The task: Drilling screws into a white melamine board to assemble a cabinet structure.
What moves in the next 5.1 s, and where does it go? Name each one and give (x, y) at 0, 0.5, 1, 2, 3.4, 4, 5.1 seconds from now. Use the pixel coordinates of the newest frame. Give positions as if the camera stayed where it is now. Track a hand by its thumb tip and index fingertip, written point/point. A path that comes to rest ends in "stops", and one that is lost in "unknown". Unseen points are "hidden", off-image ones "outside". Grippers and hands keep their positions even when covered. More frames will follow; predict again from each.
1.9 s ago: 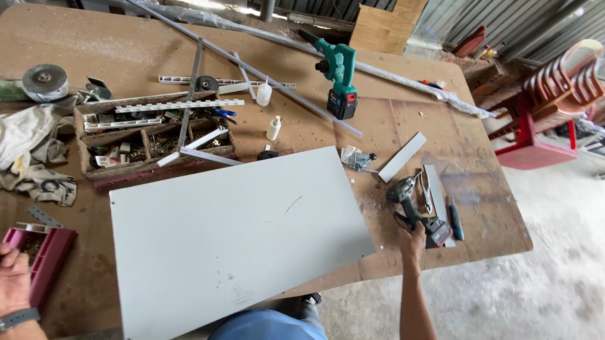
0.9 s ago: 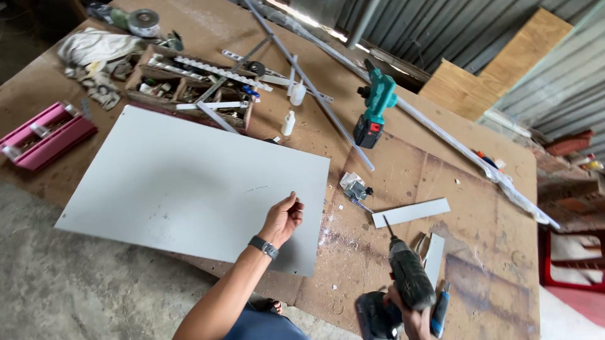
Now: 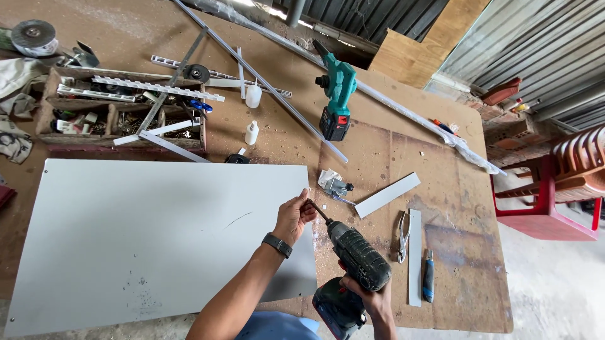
black cordless impact driver: (355, 272) (351, 268) (354, 261) (354, 198) (352, 172) (352, 169) (346, 176)
small metal screw: (309, 200) (306, 200) (308, 199) (300, 174) (300, 173) (303, 171) (294, 182)
left hand: (305, 191)/(306, 201) (303, 189)/(303, 200) (305, 186)/(305, 195) (293, 172)/(296, 172) (291, 171)/(296, 171) (240, 172)/(236, 168) (246, 179)/(252, 176)
right hand: (346, 280)/(352, 258) (339, 275)/(346, 254) (344, 268)/(349, 248) (338, 189)/(340, 185) (334, 170)/(328, 162) (336, 169)/(329, 159) (340, 185)/(326, 166)

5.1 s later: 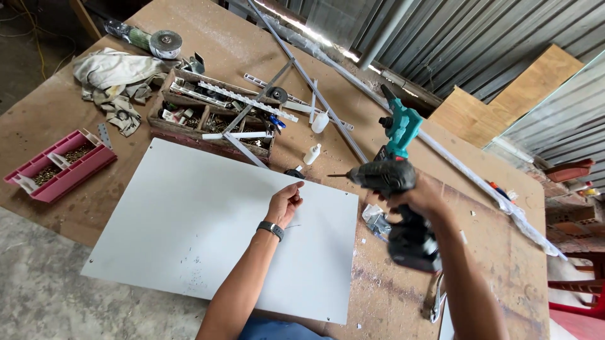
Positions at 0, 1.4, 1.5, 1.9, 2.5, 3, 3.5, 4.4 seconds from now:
black cordless impact driver: (397, 200) (365, 196) (363, 189) (360, 178) (355, 178) (350, 177) (357, 175) (342, 219)
left hand: (296, 185)/(302, 184) (309, 178)/(310, 178) (309, 176)/(310, 178) (309, 174)/(310, 175) (302, 175)/(308, 175) (302, 174)/(309, 174) (256, 182)/(253, 175) (237, 195)/(242, 198)
right hand: (390, 207)/(380, 187) (350, 194)/(350, 185) (345, 186)/(346, 176) (344, 177)/(345, 174) (341, 180)/(342, 171) (338, 179)/(340, 173) (342, 177)/(342, 171) (337, 229)/(323, 199)

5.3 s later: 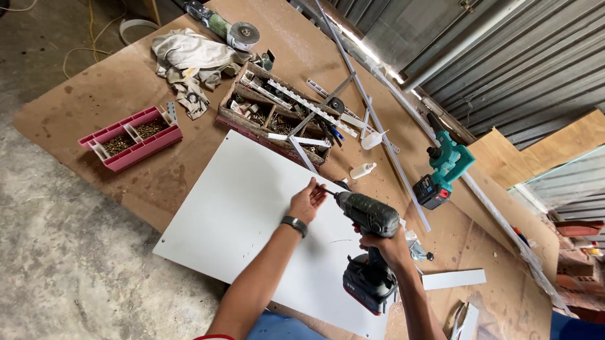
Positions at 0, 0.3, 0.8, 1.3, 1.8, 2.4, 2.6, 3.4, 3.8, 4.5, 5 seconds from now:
black cordless impact driver: (372, 238) (371, 225) (375, 218) (379, 203) (382, 195) (383, 192) (384, 184) (373, 182) (382, 181) hidden hidden
left hand: (315, 181)/(318, 186) (329, 188)/(329, 186) (330, 189)/(333, 187) (318, 180)/(322, 175) (315, 182)/(322, 183) (308, 184)/(316, 172) (216, 150)/(217, 141) (155, 135)/(157, 136) (156, 129)/(158, 130) (126, 103)/(127, 103) (203, 136)/(203, 133)
right hand: (362, 242)/(360, 220) (363, 223)/(360, 209) (362, 211)/(361, 202) (364, 199)/(365, 192) (369, 193)/(370, 189) (368, 191)/(366, 181) (370, 186)/(367, 182) (367, 193)/(363, 187) (373, 190)/(370, 181) unknown

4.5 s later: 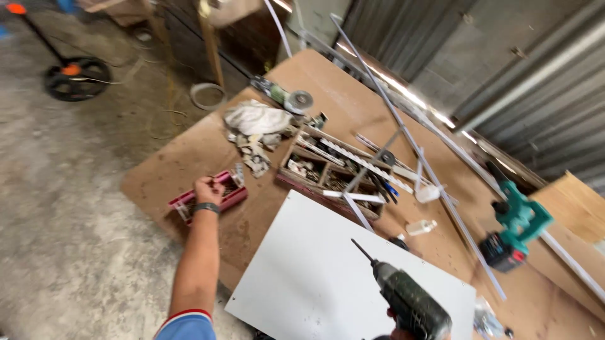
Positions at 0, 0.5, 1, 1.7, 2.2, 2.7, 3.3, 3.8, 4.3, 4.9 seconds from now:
black cordless impact driver: hidden hidden (401, 333) outside outside (401, 298) (408, 261) (407, 237) (409, 233) (415, 235)
small metal screw: hidden hidden (323, 242) (336, 257) (338, 258) (351, 233) (354, 222) (356, 223) (358, 225) (363, 233)
left hand: (209, 175)/(209, 175) (283, 210)/(284, 208) (312, 234)/(318, 238) (328, 246)/(333, 252) (335, 245)/(336, 255) (344, 229)/(350, 230) (352, 225)/(354, 219) (326, 221)/(333, 222) (327, 226)/(331, 228) (320, 241)/(320, 236)

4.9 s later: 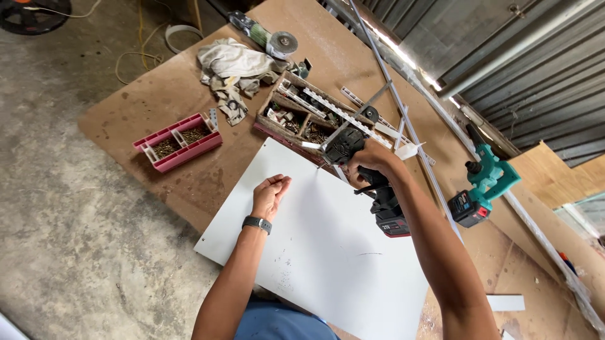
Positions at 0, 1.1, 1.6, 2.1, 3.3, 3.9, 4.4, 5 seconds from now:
black cordless impact driver: (367, 172) (331, 249) (319, 242) (298, 194) (290, 149) (294, 152) (292, 154) (300, 228)
small metal screw: hidden (264, 188) (262, 192) (255, 159) (241, 162) (244, 158) (245, 161) hidden
left hand: (280, 183)/(281, 178) (256, 182)/(261, 187) (256, 185)/(259, 189) (261, 160)/(263, 156) (241, 169)/(247, 159) (188, 191)/(189, 187) (204, 184)/(209, 183) (224, 184)/(229, 184)
right hand: (353, 174)/(352, 167) (326, 260)/(321, 229) (313, 253)/(308, 229) (291, 196)/(286, 179) (276, 155)/(270, 143) (280, 157)/(279, 149) (275, 161)/(268, 145) (299, 235)/(287, 208)

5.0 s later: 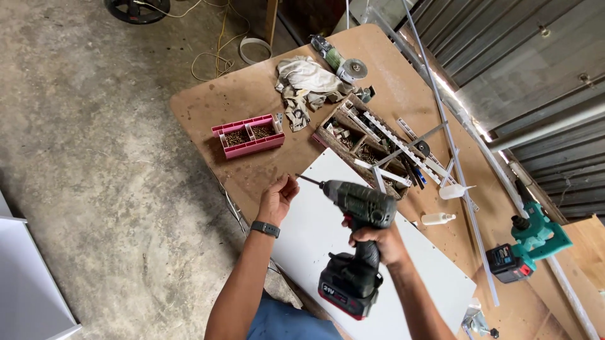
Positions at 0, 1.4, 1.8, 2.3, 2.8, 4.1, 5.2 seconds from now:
black cordless impact driver: (359, 231) (338, 202) (331, 184) (332, 184) (334, 184) (337, 184) (366, 288)
left hand: (284, 176)/(288, 177) (292, 178)/(293, 176) (270, 176)/(266, 172) (275, 186)/(277, 179) (273, 181)/(277, 179) (264, 129)/(266, 130) (301, 153)/(304, 159)
right hand: (359, 238)/(349, 210) (325, 199)/(320, 187) (317, 189)/(312, 178) (317, 188)/(311, 174) (320, 189)/(312, 172) (327, 194)/(302, 161) (347, 302)/(379, 262)

